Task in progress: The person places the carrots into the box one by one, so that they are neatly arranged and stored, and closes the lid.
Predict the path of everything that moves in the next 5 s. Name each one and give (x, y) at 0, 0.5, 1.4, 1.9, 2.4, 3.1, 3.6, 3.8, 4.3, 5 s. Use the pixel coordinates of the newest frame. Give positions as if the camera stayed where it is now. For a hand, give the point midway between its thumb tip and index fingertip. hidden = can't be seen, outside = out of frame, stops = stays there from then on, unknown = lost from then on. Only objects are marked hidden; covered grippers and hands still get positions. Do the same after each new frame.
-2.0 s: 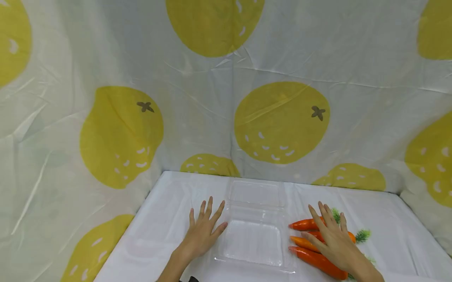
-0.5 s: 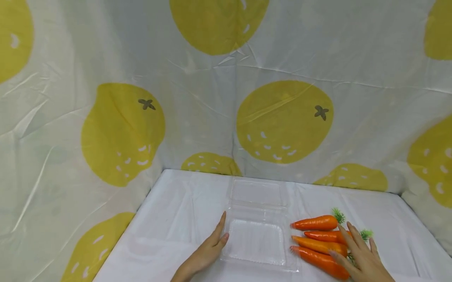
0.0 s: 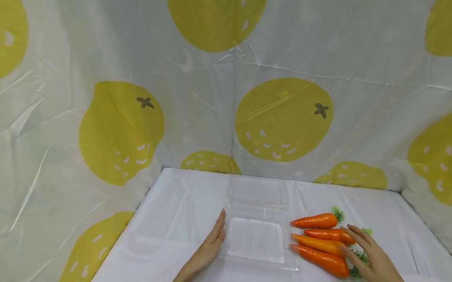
light orange toy carrot: (321, 245) (321, 245) (321, 244) (321, 244) (320, 244) (321, 241) (320, 236) (320, 231) (323, 221) (302, 216)
right hand: (337, 237) (336, 246) (328, 249) (328, 250) (326, 250) (328, 249) (328, 242) (330, 239) (333, 229) (314, 223)

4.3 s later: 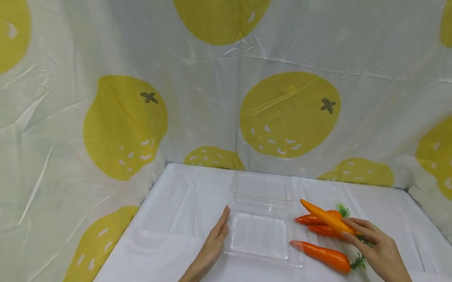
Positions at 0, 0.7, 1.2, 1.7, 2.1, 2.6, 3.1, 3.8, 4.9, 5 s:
light orange toy carrot: (330, 220) (311, 214) (295, 213) (283, 214) (277, 216) (273, 217) (270, 219) (268, 221) (264, 220) (264, 220)
right hand: (338, 227) (319, 220) (304, 219) (291, 219) (284, 219) (278, 221) (274, 222) stops

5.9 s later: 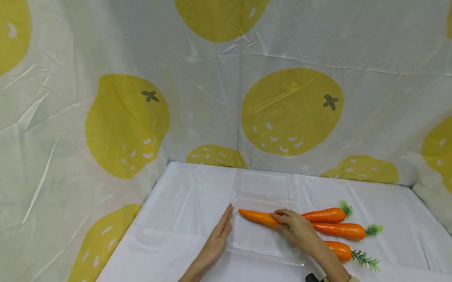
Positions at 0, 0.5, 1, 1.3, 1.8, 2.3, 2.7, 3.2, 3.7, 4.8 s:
right hand: (269, 222) (268, 222) (268, 222) (268, 221) (268, 221) (269, 219) (271, 218) (283, 213) (291, 212) (299, 222)

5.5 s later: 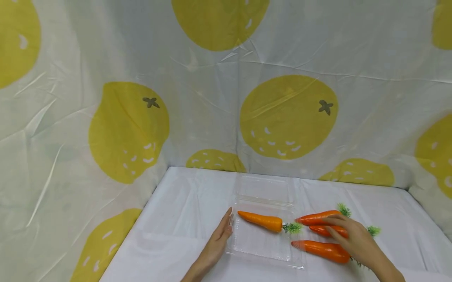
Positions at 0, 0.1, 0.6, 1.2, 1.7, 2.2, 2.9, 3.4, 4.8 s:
right hand: (317, 227) (319, 227) (324, 230) (327, 234) (327, 235) (330, 235) (334, 234) (335, 235) (335, 238)

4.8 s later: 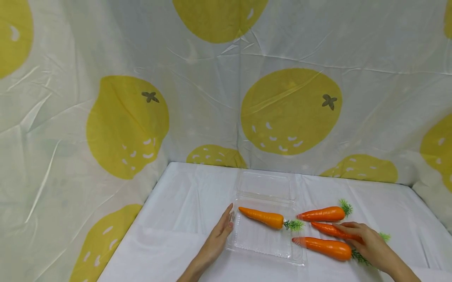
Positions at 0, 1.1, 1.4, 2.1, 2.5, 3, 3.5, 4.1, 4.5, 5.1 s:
dark orange toy carrot: (338, 231) (337, 231) (336, 230) (335, 228) (333, 226) (332, 224) (329, 223) (326, 228) (321, 232) (317, 230)
right hand: (336, 236) (335, 234) (333, 233) (333, 231) (331, 230) (330, 227) (328, 230) (325, 232) (317, 237) (313, 232)

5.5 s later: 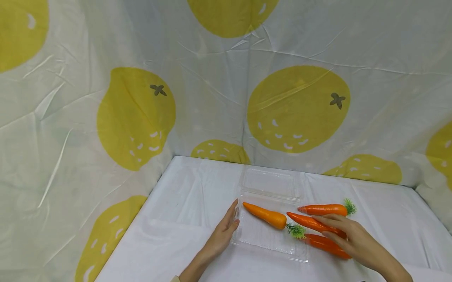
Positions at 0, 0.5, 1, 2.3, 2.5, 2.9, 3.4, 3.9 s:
dark orange toy carrot: (316, 225) (310, 223) (299, 220) (281, 223) (280, 223) (277, 226) stops
right hand: (314, 227) (307, 226) (296, 223) (276, 226) (275, 227) (273, 229) stops

